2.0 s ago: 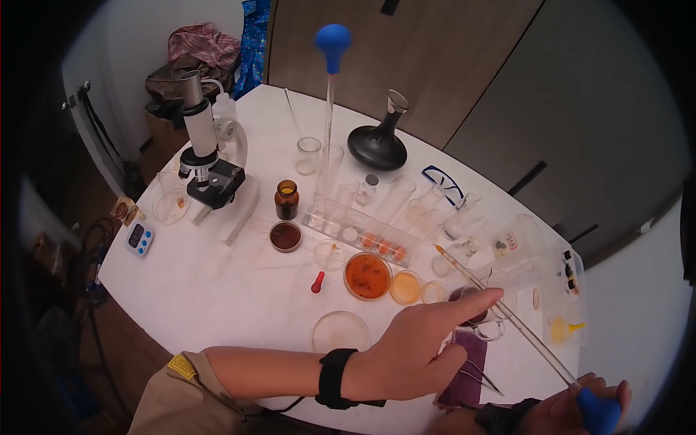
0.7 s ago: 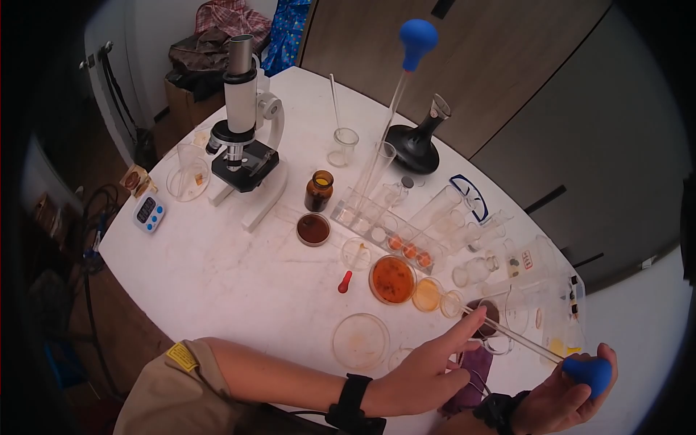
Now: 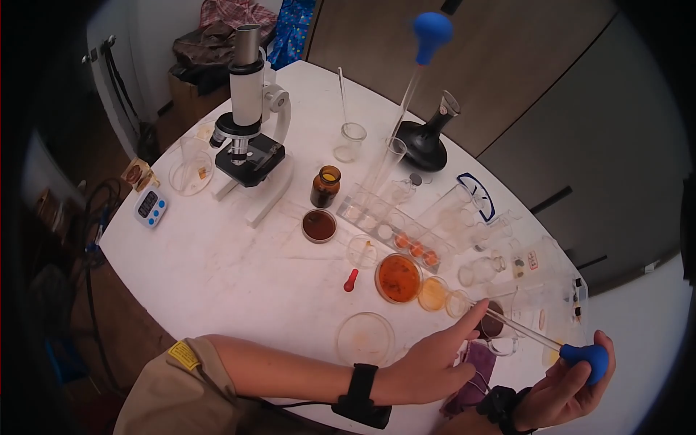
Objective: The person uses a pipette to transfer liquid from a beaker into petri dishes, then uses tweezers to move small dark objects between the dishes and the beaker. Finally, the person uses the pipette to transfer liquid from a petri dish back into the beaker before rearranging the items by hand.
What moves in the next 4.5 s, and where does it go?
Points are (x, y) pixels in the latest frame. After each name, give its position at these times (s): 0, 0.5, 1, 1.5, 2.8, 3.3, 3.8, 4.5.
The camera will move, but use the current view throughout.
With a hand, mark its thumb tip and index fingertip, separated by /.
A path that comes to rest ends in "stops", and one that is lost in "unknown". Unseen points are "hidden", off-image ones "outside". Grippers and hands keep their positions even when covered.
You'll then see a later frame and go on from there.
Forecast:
long glass pipette with blue bulb: (527, 332) (525, 325) (522, 324) (522, 327) (527, 332) (549, 362) (583, 404) (584, 396)
left hand: (462, 367)/(479, 300) (460, 362)/(475, 297) (460, 362)/(471, 299) (458, 365)/(469, 299) (459, 368)/(478, 301) (474, 391)/(504, 316) (530, 423)/(573, 368) (521, 413)/(562, 357)
right hand: (586, 360)/(592, 331) (590, 350)/(600, 326) (586, 350)/(594, 326) (585, 350)/(594, 327) (575, 365)/(594, 327) (584, 430)/(619, 380) unknown

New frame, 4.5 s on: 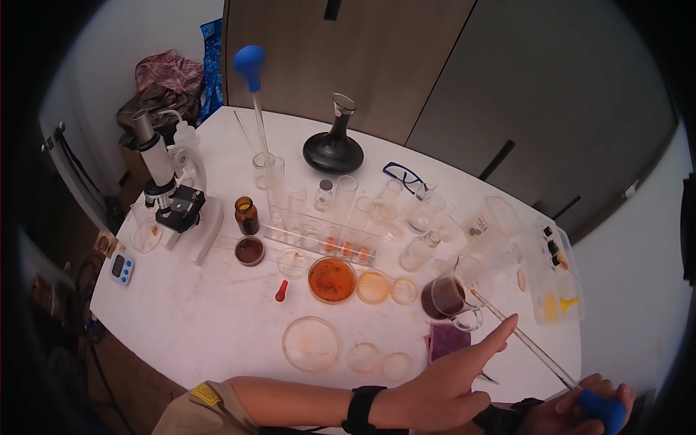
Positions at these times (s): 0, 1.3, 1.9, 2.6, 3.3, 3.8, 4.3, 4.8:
long glass pipette with blue bulb: (548, 361) (541, 375) (446, 432) outside outside (238, 392) (227, 369) (207, 357)
curved metal tweezers: (487, 377) (487, 377) (487, 377) (487, 377) (487, 377) (487, 377) (475, 367) (484, 361)
left hand: (479, 391)/(512, 319) (483, 398)/(518, 317) (449, 424)/(478, 377) (317, 426)/(345, 416) (306, 423)/(316, 426) (272, 368)/(274, 366) (264, 350)/(268, 341) (242, 345)/(253, 339)
right hand: (603, 431)/(628, 382) outside/(609, 424) outside outside outside (489, 389)/(498, 370) (480, 379)/(482, 364) (486, 379)/(491, 376)

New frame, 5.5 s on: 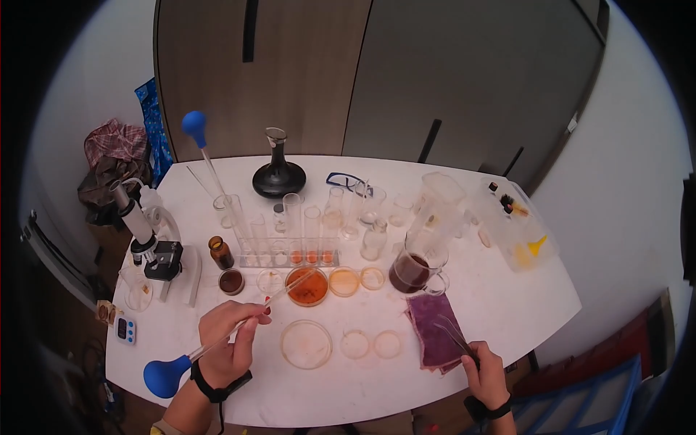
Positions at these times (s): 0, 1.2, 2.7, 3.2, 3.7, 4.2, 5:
long glass pipette with blue bulb: (232, 332) (238, 316) hidden (225, 295) (218, 298) (200, 308) (236, 340)
curved metal tweezers: (459, 340) (429, 369) hidden (422, 358) (422, 351) (421, 353) (429, 352)
right hand: (464, 357)/(470, 351) (424, 375)/(432, 365) unknown

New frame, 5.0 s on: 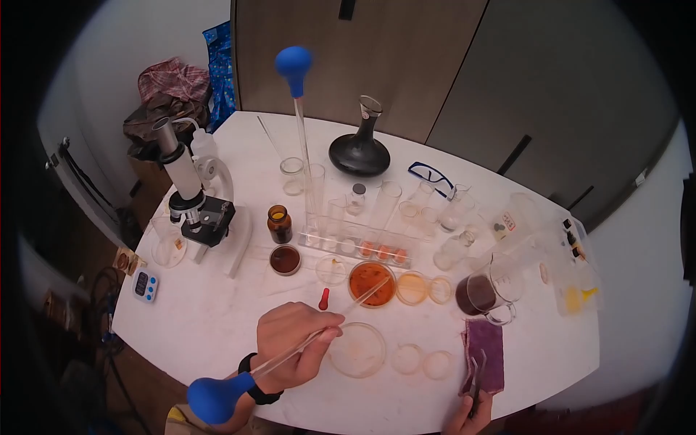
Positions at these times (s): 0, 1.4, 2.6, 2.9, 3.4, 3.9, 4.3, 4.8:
long glass pipette with blue bulb: (294, 350) (294, 346) (347, 360) (349, 359) (336, 365) (325, 356) (314, 355) (294, 347)
curved metal tweezers: (475, 383) (540, 362) (293, 250) (290, 248) (303, 248) (435, 250) (552, 296) (545, 293)
small dark piece: hidden hidden hidden hidden (274, 248) (391, 230) (533, 270) (524, 272)
left hand: (329, 330)/(337, 323) (334, 326)/(341, 320) (351, 352)/(353, 344) (353, 352)/(353, 341) (354, 349)/(356, 342) (348, 340)/(352, 336) (340, 333)/(352, 328) (342, 324)/(348, 317)
right hand: (467, 397)/(473, 389) (534, 383)/(537, 369) (332, 259)/(316, 245) (320, 253)/(312, 244) (340, 261)/(326, 246) (470, 280)/(472, 266) (560, 313)/(563, 306) (554, 310)/(556, 306)

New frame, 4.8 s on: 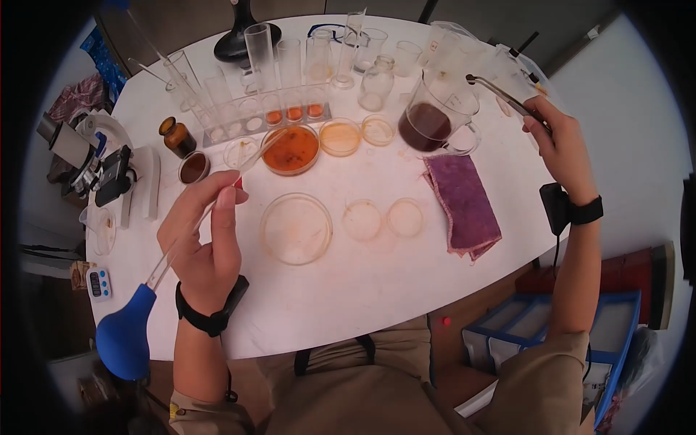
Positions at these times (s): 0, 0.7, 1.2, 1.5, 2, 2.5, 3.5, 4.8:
long glass pipette with blue bulb: (179, 244) (194, 235) (194, 242) (191, 239) (188, 247) (190, 264) (180, 259) (174, 257)
curved metal tweezers: (508, 99) (487, 106) (507, 114) (473, 187) (470, 185) (460, 191) hidden hidden
left hand: (227, 188)/(232, 177) (225, 191)/(229, 181) (218, 192)/(222, 180) (209, 196)/(214, 183) (211, 198)/(216, 187) (214, 204)/(215, 195) (198, 198)/(195, 192) (192, 201)/(195, 190)
right hand: (529, 118)/(530, 114) (511, 116)/(512, 110) (533, 141)/(534, 127) (500, 207)/(502, 192) (486, 208)/(491, 196) (482, 208)/(486, 199) (287, 176)/(295, 107) (285, 171)/(290, 106)

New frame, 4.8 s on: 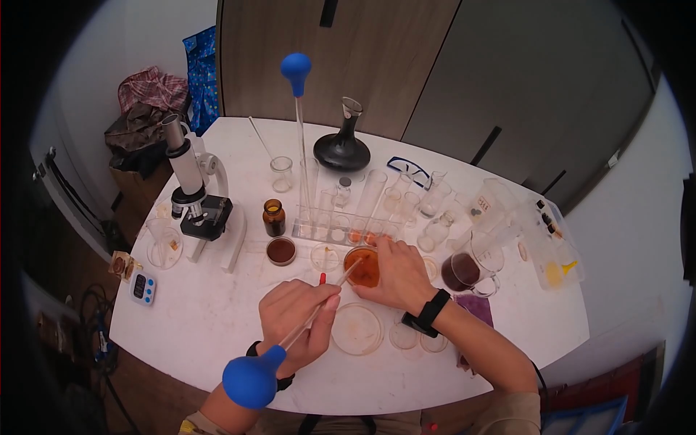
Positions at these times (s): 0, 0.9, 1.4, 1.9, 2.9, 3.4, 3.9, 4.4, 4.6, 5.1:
long glass pipette with blue bulb: (301, 327) (390, 306) (458, 273) (464, 245) (448, 241) (453, 248) (455, 258) (453, 258) (457, 265) (454, 270)
large petri dish with orange liquid: (364, 268) (483, 262) (518, 257) (509, 248) (490, 229) (497, 222) (501, 225) (505, 228) (506, 229) hidden
left hand: (328, 297)/(336, 293) (463, 279)/(466, 274) (514, 259)/(515, 254) (507, 242)/(507, 237) (480, 229)/(480, 227) (481, 234)/(480, 233) (483, 240)/(482, 239) (486, 243)/(484, 241) stops
right hand: (363, 285)/(379, 238) (472, 285)/(493, 233) (509, 276)/(527, 236) (505, 268)/(519, 236) (504, 248)/(494, 218) (514, 227)/(501, 203) (518, 233)/(505, 204) (516, 248)/(510, 202) (514, 250)/(509, 204) unknown

